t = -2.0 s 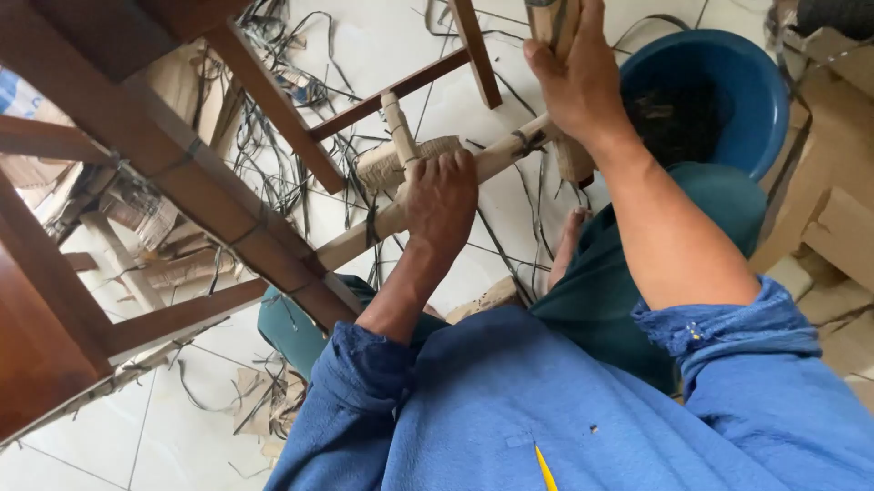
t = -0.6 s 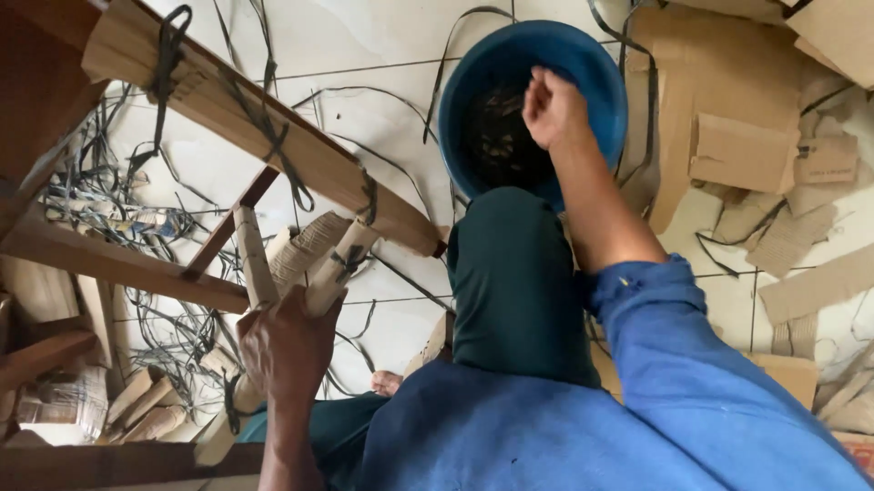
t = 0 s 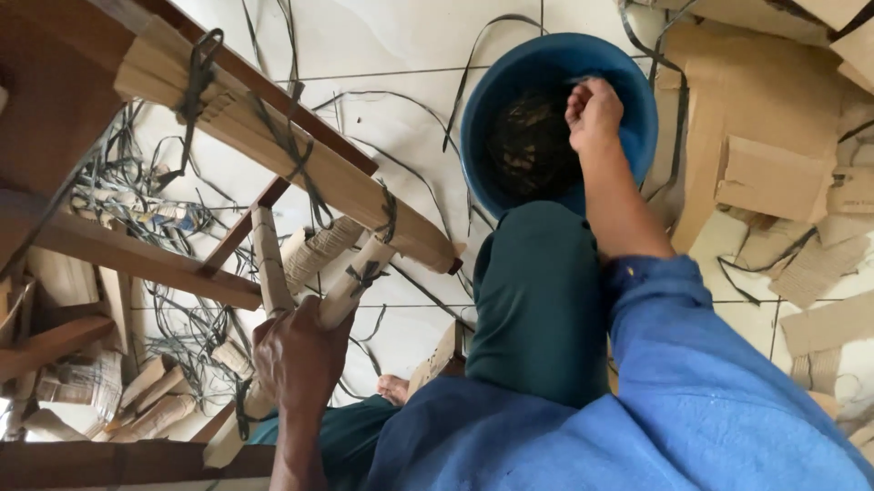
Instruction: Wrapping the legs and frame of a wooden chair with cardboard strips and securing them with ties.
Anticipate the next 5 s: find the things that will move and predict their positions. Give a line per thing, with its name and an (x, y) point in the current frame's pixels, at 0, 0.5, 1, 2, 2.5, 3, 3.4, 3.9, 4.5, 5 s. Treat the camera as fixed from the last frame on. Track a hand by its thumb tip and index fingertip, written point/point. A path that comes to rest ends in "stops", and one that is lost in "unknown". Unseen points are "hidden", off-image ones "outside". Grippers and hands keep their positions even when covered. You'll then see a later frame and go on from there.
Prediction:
wooden chair partly wrapped in cardboard: (184, 252) (159, 303) (149, 332) (212, 259) (199, 274) (174, 302) (177, 309) (199, 293) (207, 258) (196, 275)
left hand: (355, 304)/(323, 327) (350, 315)/(325, 316) (347, 308)/(324, 306) (352, 305)/(328, 323) (351, 305)/(328, 324) (354, 303)/(326, 325) (358, 302)/(326, 307) (354, 296)/(329, 327) (350, 304)/(332, 314) (352, 303)/(328, 317)
right hand: (589, 82)/(583, 85) (604, 144)/(590, 135) (672, 106)/(642, 139) (514, 183)/(506, 159) (551, 119)/(550, 129) (649, 52)/(643, 53) (677, 37)/(654, 42) (632, 47)/(623, 54) (519, 176)/(517, 174) (551, 139)/(549, 141)

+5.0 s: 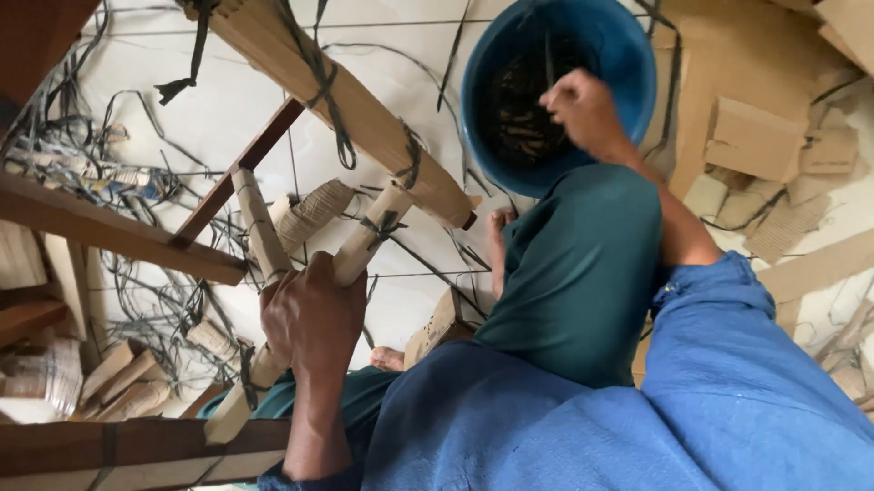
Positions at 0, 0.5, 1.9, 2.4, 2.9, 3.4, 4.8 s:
wooden chair partly wrapped in cardboard: (184, 232) (186, 238) (199, 230) (200, 231) (204, 218) (198, 219) (137, 271)
black plastic tie strip: (550, 71) (603, 51) (555, 96) (590, 95) (580, 58) (578, 41) (585, 123)
left hand: (360, 263)/(333, 278) (362, 254)/(333, 285) (360, 257)/(338, 283) (361, 259)/(339, 282) (364, 254)/(339, 268) (361, 260)/(342, 279) (384, 281)/(319, 234)
right hand: (553, 94)/(550, 97) (691, 10)/(689, 18) (585, 94)/(579, 98) (611, 94)/(601, 89) (580, 63)/(575, 60) (598, 46)/(592, 56) (616, 34)/(618, 73)

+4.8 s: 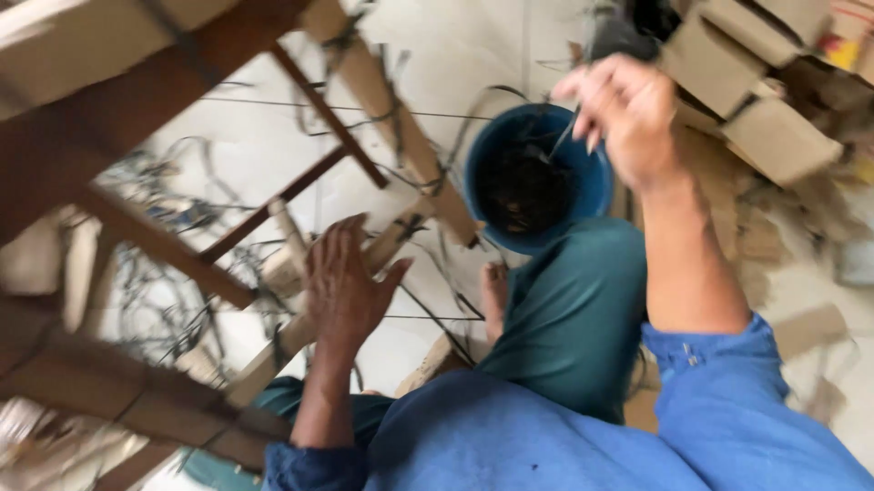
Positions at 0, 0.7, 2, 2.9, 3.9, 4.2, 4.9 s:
wooden chair partly wrapped in cardboard: (205, 239) (128, 271) stops
black plastic tie strip: (564, 134) (377, 296) (390, 278) (400, 257) (392, 265) (398, 262) (403, 258)
left hand: (410, 258)/(365, 217) (309, 246)/(361, 248) (379, 254)/(387, 268) (395, 252)/(392, 258) (401, 258)/(399, 260) (398, 267)/(400, 262) (398, 258)/(401, 254)
right hand: (579, 80)/(582, 105) (410, 285)/(413, 275) (379, 266)/(389, 271) (396, 238)/(393, 247) (387, 255)/(382, 254) (395, 242)/(393, 246) (398, 234)/(398, 243)

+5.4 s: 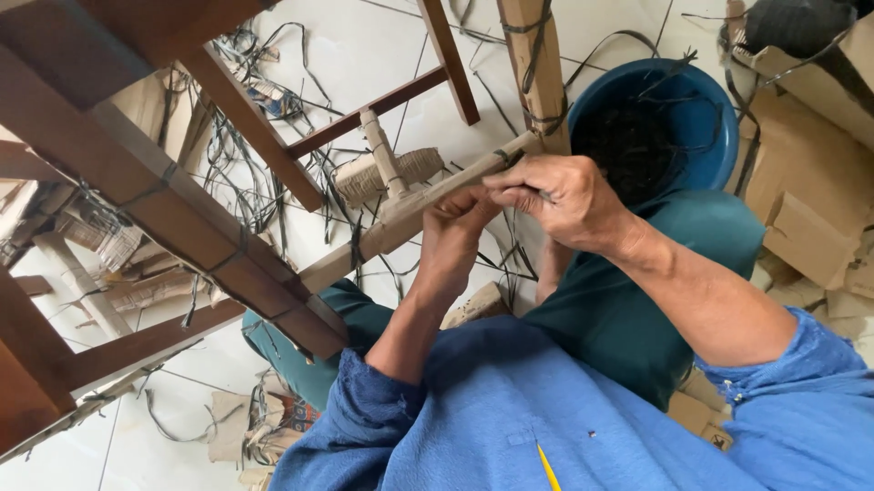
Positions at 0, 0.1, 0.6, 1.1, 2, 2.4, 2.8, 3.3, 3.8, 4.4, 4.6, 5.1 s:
black plastic tie strip: (500, 207) (502, 208) (505, 202) (476, 194) (471, 187) (505, 175) (473, 205) (440, 195) (443, 192) (437, 177) (435, 173) (428, 188)
left hand: (513, 182)/(518, 187) (501, 192)/(511, 196) (469, 240)/(481, 246) (411, 236)/(424, 243) (441, 161)/(449, 163) (431, 168)/(417, 167) (463, 213)/(471, 234) (432, 177)/(434, 186) (433, 179)/(437, 180) (443, 175)/(444, 177) (435, 170)/(436, 170) (413, 169)/(406, 153)
right hand: (493, 184)/(488, 184) (496, 183)/(497, 190) (552, 135)/(558, 153) (543, 163)/(548, 169) (486, 223)/(472, 223) (501, 196)/(494, 191) (486, 206)/(479, 209) (436, 195)/(431, 197) (412, 221)/(423, 239) (448, 196)/(420, 140) (439, 193)/(429, 149) (439, 189)/(437, 190)

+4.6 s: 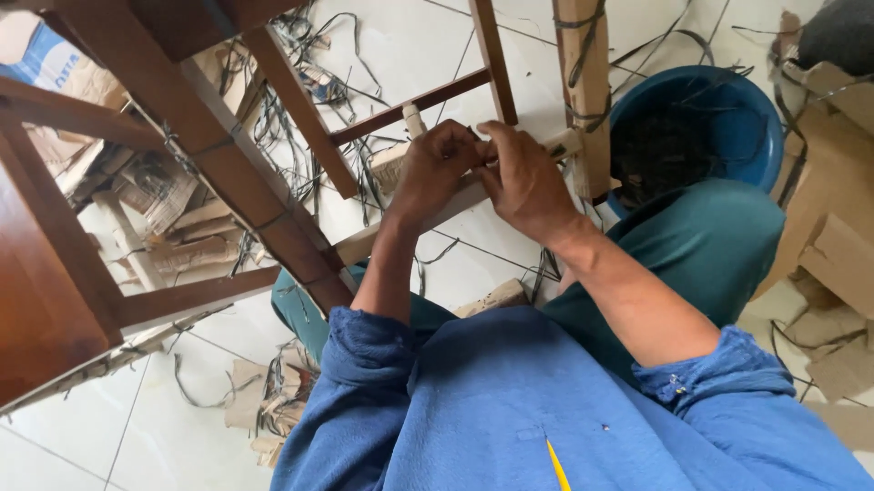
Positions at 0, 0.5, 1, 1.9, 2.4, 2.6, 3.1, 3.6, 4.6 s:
black plastic tie strip: (481, 150) (471, 165) (490, 175) (502, 198) (489, 180) (488, 159) (484, 169) (488, 175) (488, 189)
left hand: (480, 147)/(481, 147) (459, 145)/(454, 129) (479, 177)/(474, 173) (485, 160)/(488, 168) (491, 178)/(492, 180) (488, 170)/(490, 175) (487, 166)/(486, 181) (483, 174)/(478, 148) (479, 177)/(477, 185)
right hand: (481, 170)/(477, 125) (482, 166)/(480, 167) (486, 154)/(479, 170) (521, 207)/(520, 216) (490, 150)/(487, 167) (535, 140)/(539, 108) (514, 173)/(506, 141) (491, 175)/(487, 163) (499, 175)/(494, 175)

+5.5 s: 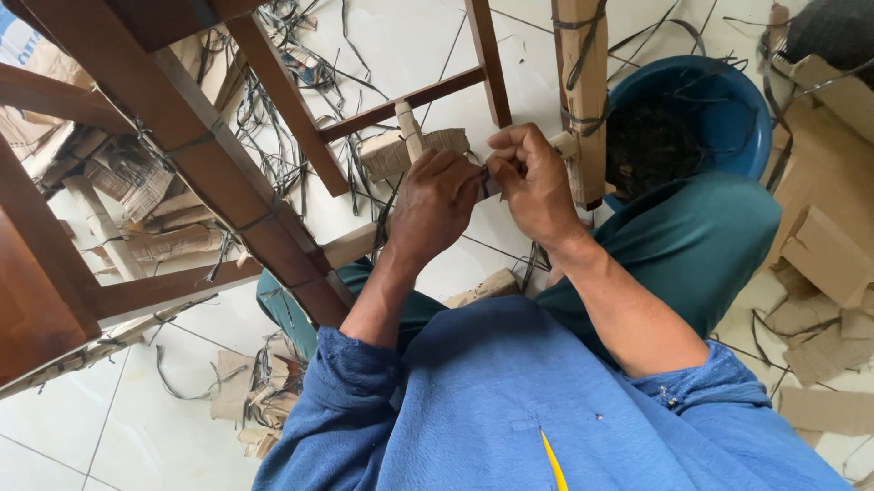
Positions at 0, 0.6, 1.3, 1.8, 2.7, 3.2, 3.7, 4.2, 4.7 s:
wooden chair partly wrapped in cardboard: (289, 116) (289, 116) (314, 84) (311, 94) (397, 86) (479, 46) (530, 15) (490, 34) (419, 44)
left hand: (475, 176)/(480, 178) (458, 175)/(459, 177) (331, 275)/(291, 275) (328, 275)/(309, 286) (368, 282)/(344, 289) (399, 231)/(357, 222) (399, 192)/(361, 168) (364, 181)/(352, 174) (333, 130)/(341, 134)
right hand: (493, 158)/(492, 144) (516, 196)/(504, 184) outside (558, 7)/(556, 30) (695, 38)/(629, 65) (801, 52)/(711, 77) (837, 73)/(749, 83) (661, 136)/(684, 62) (531, 164)/(548, 112)

